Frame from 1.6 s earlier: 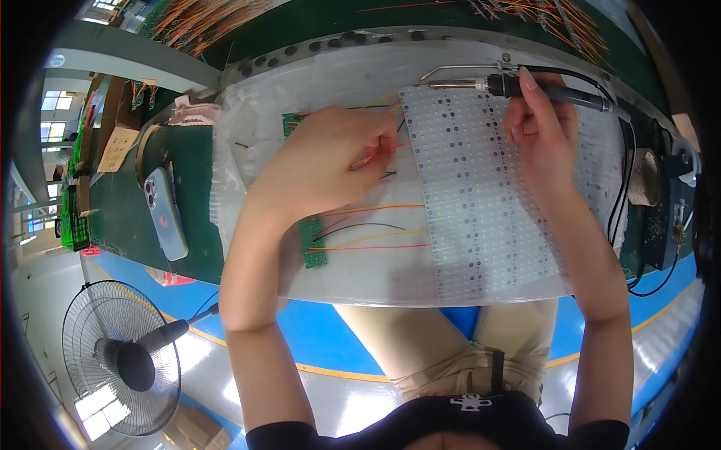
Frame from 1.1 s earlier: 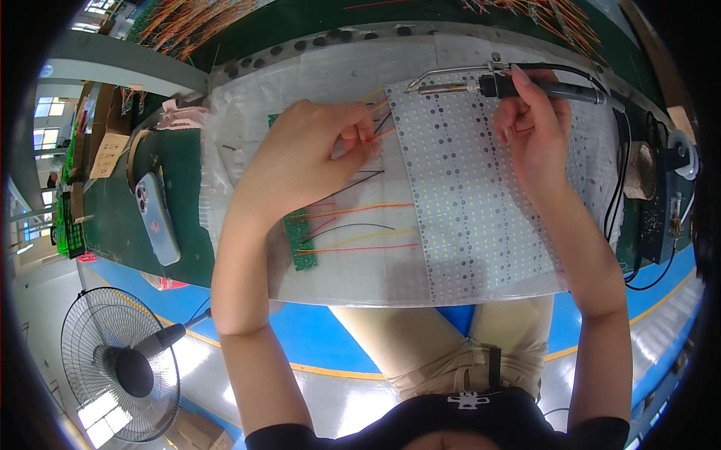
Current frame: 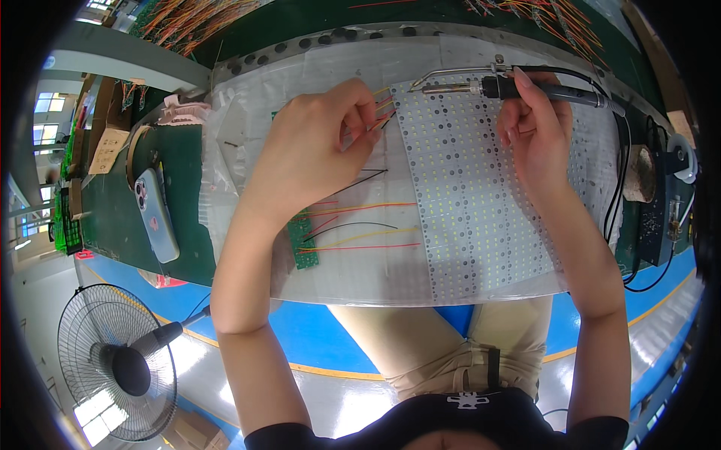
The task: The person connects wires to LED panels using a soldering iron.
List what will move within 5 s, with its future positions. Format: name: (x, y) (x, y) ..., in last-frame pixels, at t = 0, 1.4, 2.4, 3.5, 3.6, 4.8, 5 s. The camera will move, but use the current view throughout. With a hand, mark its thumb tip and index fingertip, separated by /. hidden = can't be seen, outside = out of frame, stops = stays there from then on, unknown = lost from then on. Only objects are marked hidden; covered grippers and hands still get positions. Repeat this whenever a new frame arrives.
soldering iron with solder feed tube: (502, 88) (500, 94) (489, 102) (493, 101) (493, 101) (497, 106) (495, 110)
left hand: (369, 135)/(361, 123) (366, 127)/(365, 120) (380, 120)/(370, 121) (383, 121)/(370, 121) (383, 121)/(370, 121) (371, 135)/(372, 128) (371, 135)/(370, 127)
right hand: (524, 77)/(516, 81) (519, 82)/(512, 82) (504, 90)/(504, 93) (511, 90)/(511, 94) (511, 89)/(511, 92) (515, 94)/(512, 96) (513, 96)/(509, 99)

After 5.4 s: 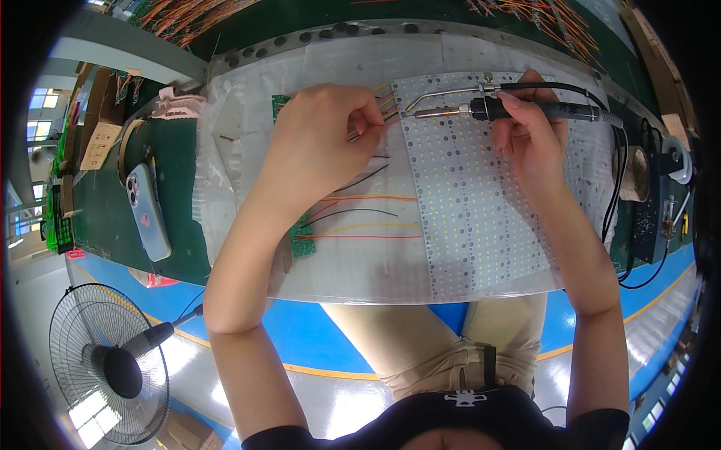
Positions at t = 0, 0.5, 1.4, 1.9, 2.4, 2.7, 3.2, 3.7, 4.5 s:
soldering iron with solder feed tube: (492, 109) (493, 109) (514, 75) (507, 78) (502, 77) (501, 78) (498, 78) (499, 80) (511, 89)
green circuit board strip: (301, 233) (301, 233) (301, 233) (287, 154) (283, 123) stops
bunch of thin red, yellow and black wires: (385, 123) (385, 123) (366, 145) (366, 145) (366, 145) (357, 191) (386, 193) (404, 163) (388, 142)
left hand: (371, 130)/(367, 122) (375, 131)/(368, 122) (345, 100)/(335, 93) (280, 97)/(269, 122) (286, 179)/(285, 165) (296, 200)/(296, 186) (343, 197)/(346, 185) (389, 175)/(392, 167) (372, 150)/(369, 148)
right hand: (510, 97)/(505, 101) (509, 97)/(505, 103) (529, 67)/(528, 75) (510, 66)/(511, 75) (506, 67)/(506, 74) (504, 68)/(504, 75) (501, 68)/(503, 74) (506, 70)/(504, 76) (526, 76)/(525, 83)

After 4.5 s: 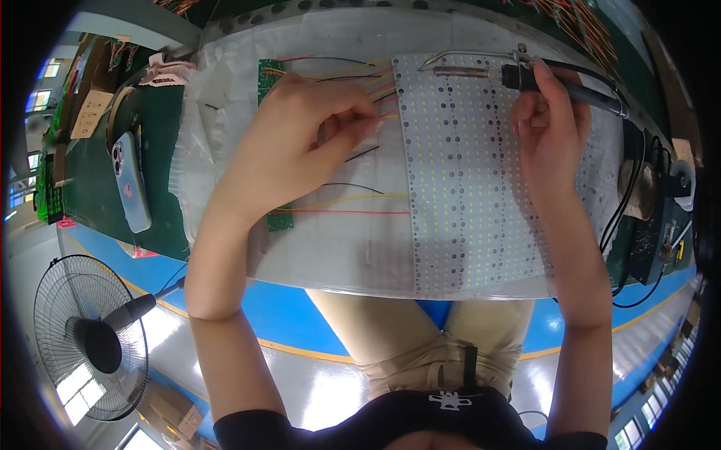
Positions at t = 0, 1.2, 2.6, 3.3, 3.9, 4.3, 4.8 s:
soldering iron with solder feed tube: (524, 78) (520, 76) (517, 78) (503, 95) stops
bunch of thin red, yellow and black wires: (381, 118) (379, 122) (374, 109) (382, 103) stops
left hand: (363, 127)/(361, 124) (363, 133)/(362, 120) (352, 123)/(355, 113) (365, 110)/(362, 104) (369, 112)/(366, 108) stops
right hand: (542, 67)/(539, 75) (537, 69)/(532, 69) (534, 69)/(533, 76) (516, 78)/(525, 94) (515, 81)/(526, 100) (515, 82)/(528, 104) (522, 81)/(525, 94)

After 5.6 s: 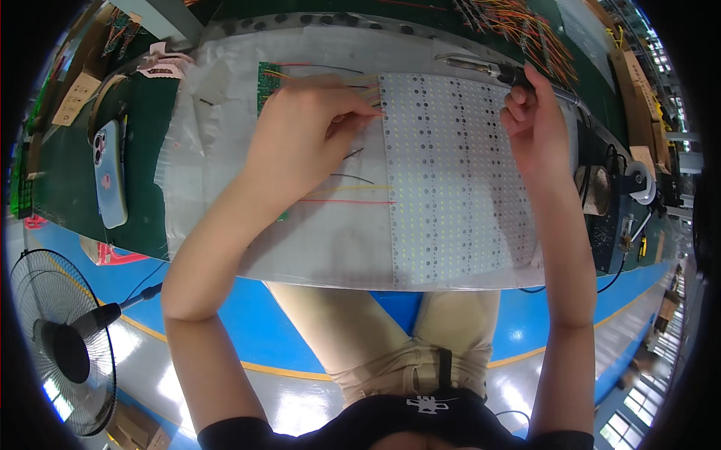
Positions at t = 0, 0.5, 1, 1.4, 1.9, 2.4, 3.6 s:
soldering iron with solder feed tube: (517, 77) (485, 124) (479, 124) (478, 123) (478, 123) (480, 123) (476, 117)
bunch of thin red, yellow and black wires: (374, 111) (373, 131) (373, 127) (373, 126) (373, 128) (373, 128) (374, 115)
left hand: (354, 119)/(364, 108) (352, 135)/(366, 126) (347, 133)/(356, 124) (346, 132)/(355, 125) (344, 132)/(355, 123) (345, 133)/(356, 124) (350, 123)/(358, 112)
right hand: (533, 67)/(528, 89) (494, 113)/(494, 116) (492, 113)/(492, 116) stops

